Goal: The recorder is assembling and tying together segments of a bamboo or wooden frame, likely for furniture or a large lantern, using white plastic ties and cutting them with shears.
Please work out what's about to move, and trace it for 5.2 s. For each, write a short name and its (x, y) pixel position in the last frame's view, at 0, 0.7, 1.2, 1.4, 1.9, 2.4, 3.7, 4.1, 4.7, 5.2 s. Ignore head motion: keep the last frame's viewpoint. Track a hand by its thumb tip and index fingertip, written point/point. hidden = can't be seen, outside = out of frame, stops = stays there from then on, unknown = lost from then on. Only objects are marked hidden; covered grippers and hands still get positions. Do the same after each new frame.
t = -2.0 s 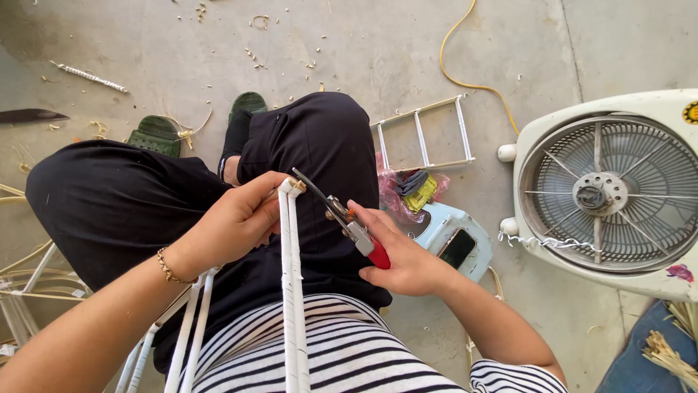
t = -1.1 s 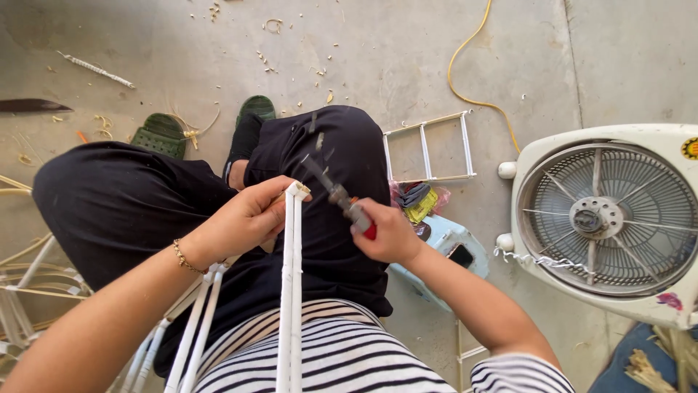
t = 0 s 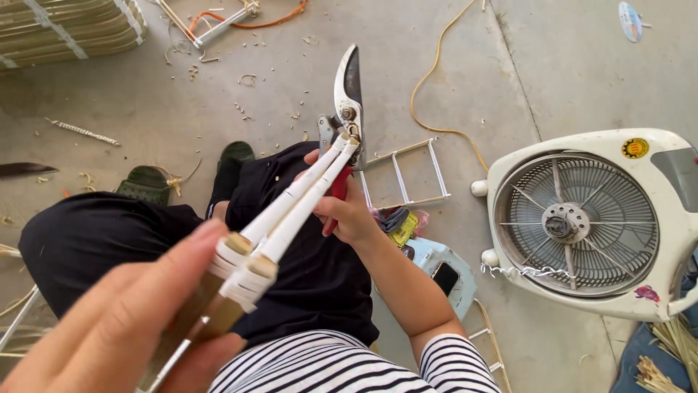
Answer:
red-handled pruning shears: (347, 122) (360, 168) (358, 233) (361, 235) (341, 256) (330, 254) hidden hidden hidden hidden
arched bamboo frame with white rungs: (262, 235) (247, 286) (240, 324) (235, 328) (244, 331) (241, 335) hidden (205, 166) (294, 177) (305, 141)
left hand: (230, 320)/(201, 213) (276, 178)/(280, 186) (276, 239)/(276, 250) (280, 242)/(275, 258) (282, 246)/(296, 223) (277, 247)/(291, 233) unknown
right hand: (317, 202)/(311, 158) (327, 225)/(327, 186) (353, 278)/(343, 253) (353, 286)/(344, 261) (356, 301)/(339, 239) (358, 292)/(345, 233) (376, 214)/(378, 204) (291, 248)/(290, 201) (330, 221)/(308, 193) (352, 185)/(342, 147)

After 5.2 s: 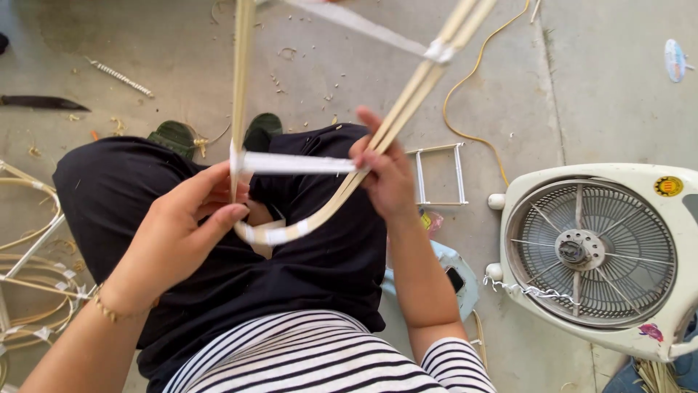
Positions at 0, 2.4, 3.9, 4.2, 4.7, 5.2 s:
arched bamboo frame with white rungs: (428, 176) (447, 152) (297, 166) (305, 180) (305, 186) (258, 185)
left hand: (241, 210)/(236, 160) (300, 364)/(311, 362) (249, 241)/(252, 235) (248, 250)/(246, 249) (257, 250)/(248, 252) (215, 247)/(201, 232)
right hand: (367, 155)/(362, 113) (465, 141)/(474, 132) (313, 251)/(308, 235) (277, 247)/(268, 222) (268, 247)/(264, 230) (322, 243)/(319, 221)

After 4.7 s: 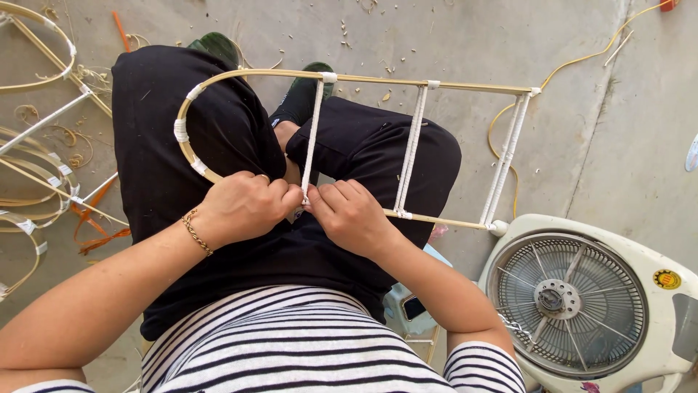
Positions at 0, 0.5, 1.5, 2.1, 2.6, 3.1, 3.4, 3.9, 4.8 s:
arched bamboo frame with white rungs: (360, 147) (322, 128) (327, 131) (451, 135) (432, 159) (368, 145) (364, 135) (296, 102) (306, 87)
gray cloth: (436, 227) (436, 227) (436, 227) (436, 227) (436, 227) (436, 227) (429, 224) (432, 221) (315, 151)
left hand: (289, 201)/(279, 199) (253, 187)/(245, 165) (335, 203)/(329, 205) outside/(291, 65) (346, 213)/(356, 199) (334, 230)/(347, 213) (347, 225)/(363, 204) (339, 209)/(364, 188) (287, 170)/(293, 159)
right hand: (306, 207)/(309, 187) (364, 227)/(372, 204) (360, 221)/(368, 205) (428, 232)/(458, 168) (420, 198)/(415, 170) (499, 218)/(505, 204) (417, 228)/(429, 218) (442, 217)/(445, 217) (325, 141)/(313, 125)

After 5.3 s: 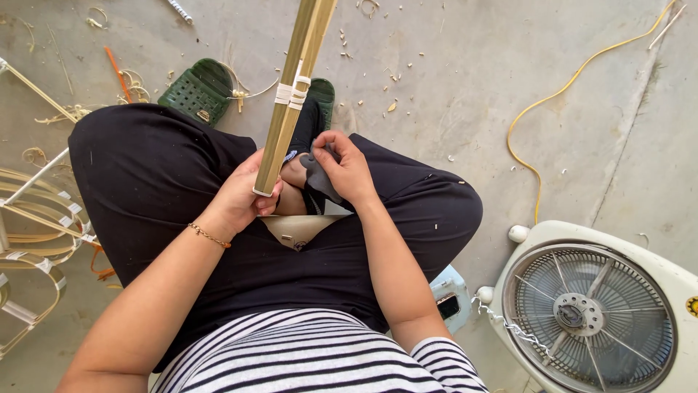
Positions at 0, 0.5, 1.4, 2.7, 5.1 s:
arched bamboo frame with white rungs: (294, 87) (291, 86) (370, 95) (336, 73) hidden
gray cloth: (321, 180) (305, 154) (288, 170) (304, 155) (268, 132)
right hand: (317, 152)/(321, 138) (310, 159)/(309, 148) (277, 155)/(278, 145) (297, 115)/(314, 95) (269, 125)/(279, 99)

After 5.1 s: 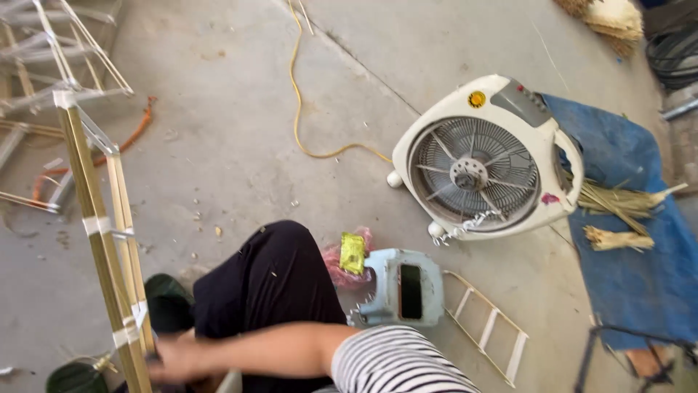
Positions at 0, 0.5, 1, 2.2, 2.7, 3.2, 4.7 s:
arched bamboo frame with white rungs: hidden hidden (118, 245) (168, 308) (177, 289) (172, 265) (158, 379)
gray cloth: (155, 360) (142, 342) (179, 381) (144, 329) (161, 361) (182, 309) (198, 337)
right hand: (137, 361)/(134, 336) (127, 358)/(131, 338) (145, 364)/(136, 347) (143, 318)/(153, 311) (152, 331)/(164, 319) (153, 312)/(170, 301) (169, 328)/(170, 336)

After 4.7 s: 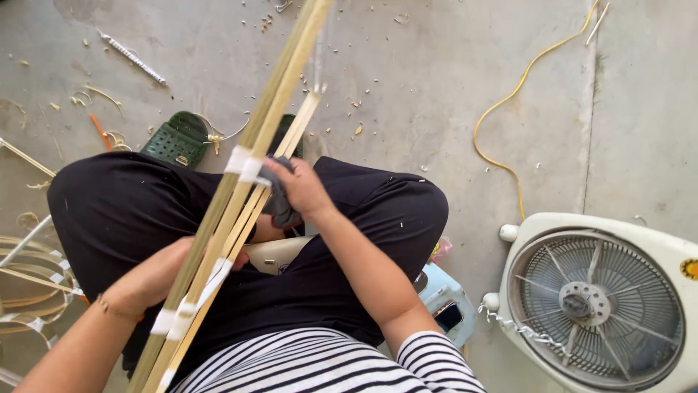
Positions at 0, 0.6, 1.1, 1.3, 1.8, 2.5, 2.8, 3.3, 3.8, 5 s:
arched bamboo frame with white rungs: (238, 196) (240, 249) (241, 249) (233, 243) (240, 245) (224, 247) (223, 246) (183, 204) (230, 233) (233, 225)
gray cloth: (279, 191) (241, 203) (269, 155) (240, 183) (253, 177) (232, 208) (228, 203) (279, 190) (268, 204) (270, 210)
left hand: (224, 229)/(246, 242) (235, 219)/(241, 232) (232, 223)/(240, 236) (233, 221)/(242, 231) (234, 220)/(243, 232) (233, 221)/(239, 230) (228, 220)/(235, 228) (145, 188)/(128, 140) (248, 224)/(258, 227) (240, 209)/(254, 210)
right hand: (270, 163)/(261, 167) (250, 166)/(253, 166) (256, 156)/(268, 167) (248, 160)/(263, 161) (259, 171)/(255, 175) (259, 141)/(256, 156) (240, 193)/(235, 190) (280, 167)/(265, 166) (266, 155)/(263, 162) (263, 172)/(261, 172)

